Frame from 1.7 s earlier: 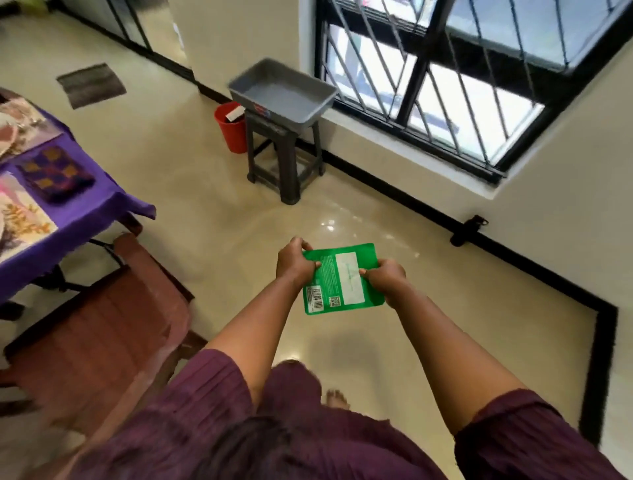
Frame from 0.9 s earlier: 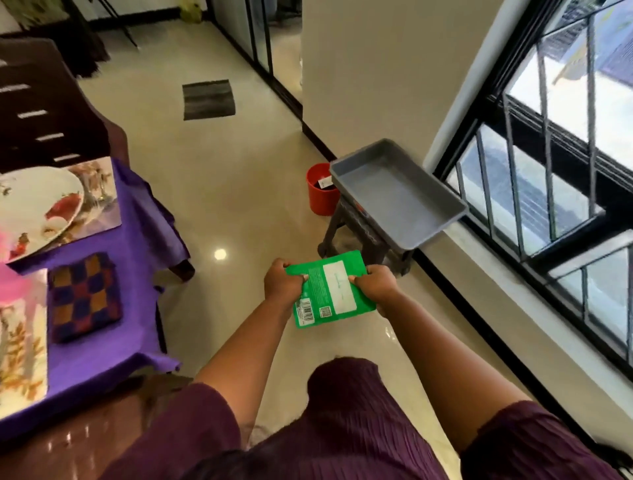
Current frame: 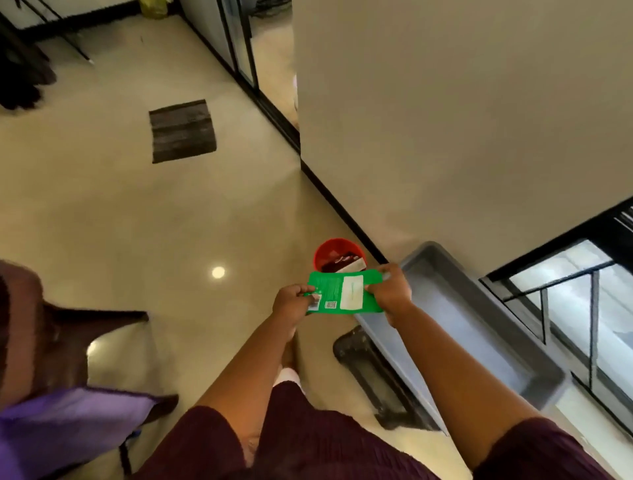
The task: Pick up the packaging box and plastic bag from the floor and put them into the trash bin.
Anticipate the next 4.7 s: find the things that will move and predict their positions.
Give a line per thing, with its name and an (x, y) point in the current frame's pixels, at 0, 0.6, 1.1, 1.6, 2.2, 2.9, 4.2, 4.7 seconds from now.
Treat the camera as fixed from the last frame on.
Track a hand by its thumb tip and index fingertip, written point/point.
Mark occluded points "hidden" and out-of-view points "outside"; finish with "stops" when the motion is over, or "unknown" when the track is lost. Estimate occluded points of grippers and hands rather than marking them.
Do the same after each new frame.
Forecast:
green packaging card with barcode: (345, 292) (350, 265) (335, 260) stops
left hand: (314, 303)/(313, 294) (334, 251)/(334, 240) (318, 256)/(317, 248) (265, 216)/(262, 188) (106, 212)/(85, 194) outside outside (6, 329)/(14, 342)
right hand: (369, 290)/(375, 273) (354, 249)/(355, 245) (350, 259)/(351, 255) (318, 212)/(321, 209) (162, 171)/(168, 167) (22, 136)/(20, 139) outside outside

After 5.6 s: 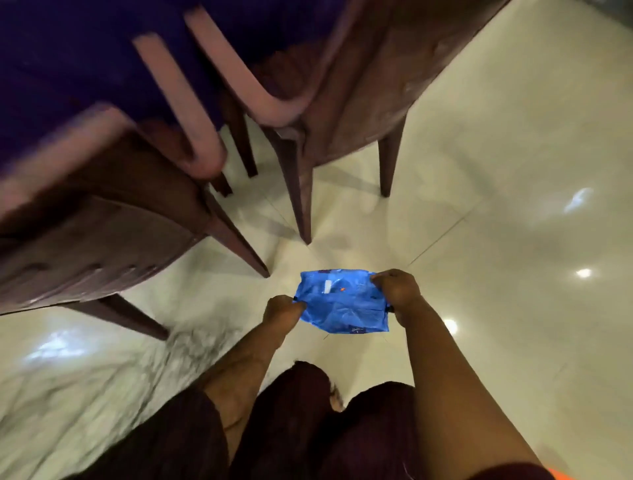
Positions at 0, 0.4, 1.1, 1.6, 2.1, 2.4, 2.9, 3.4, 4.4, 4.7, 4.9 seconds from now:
blue plastic bag: (342, 301) (257, 332) outside outside outside outside outside outside outside hidden hidden
left hand: (306, 306)/(302, 316) (173, 347)/(167, 369) unknown
right hand: (372, 281)/(375, 282) (292, 292)/(307, 295) outside outside outside outside outside outside outside outside outside

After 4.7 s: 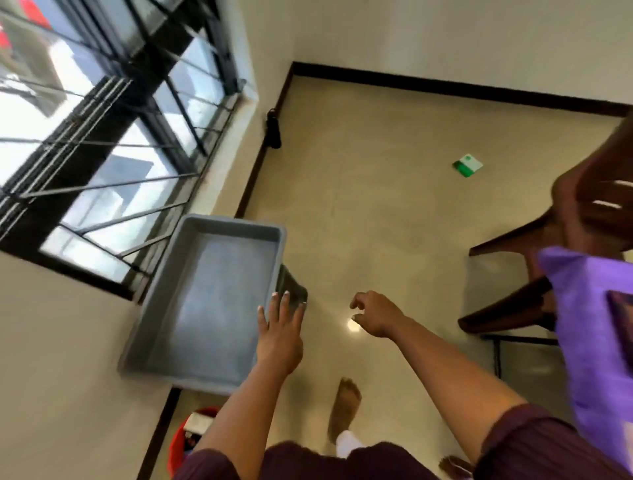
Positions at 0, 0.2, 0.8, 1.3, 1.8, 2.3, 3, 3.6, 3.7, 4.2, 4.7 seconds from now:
white and green packaging card: (468, 165) (468, 165) (468, 165) (468, 165) (468, 165) (468, 165) (466, 165) (470, 164) (483, 155) (547, 115) (534, 139)
left hand: (300, 325)/(305, 291) (336, 282)/(346, 251) (377, 151)/(386, 130) (429, 104)/(433, 90) (470, 67)/(468, 63) (494, 61)/(489, 65) (470, 146)/(463, 144) (471, 146)/(468, 148) (482, 136)/(481, 137) (551, 83)/(551, 84) (544, 104)/(544, 103)
right hand: (358, 313)/(357, 304) (398, 274)/(397, 267) (444, 153)/(444, 150) (485, 108)/(485, 107) (518, 66)/(516, 68) (530, 72)/(526, 70) (479, 158)/(479, 164) (479, 160)/(481, 161) (491, 151)/(494, 151) (555, 104)/(554, 107) (536, 123)/(534, 121)

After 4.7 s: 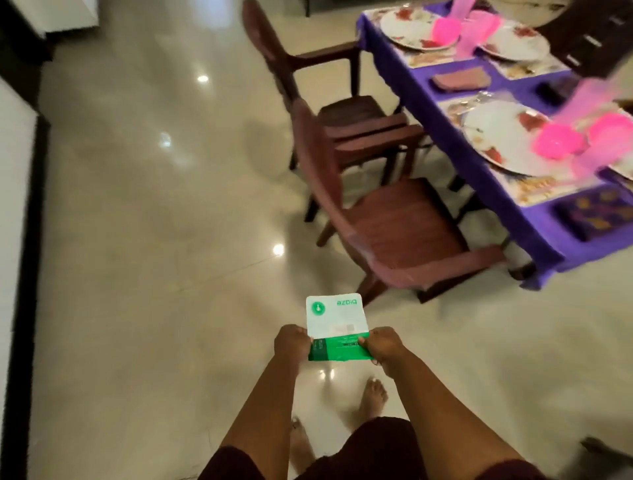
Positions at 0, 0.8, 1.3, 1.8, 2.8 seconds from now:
white and green packaging card: (337, 328) outside outside outside outside
left hand: (308, 340)/(313, 342) outside outside outside outside
right hand: (359, 343)/(361, 348) outside outside outside outside

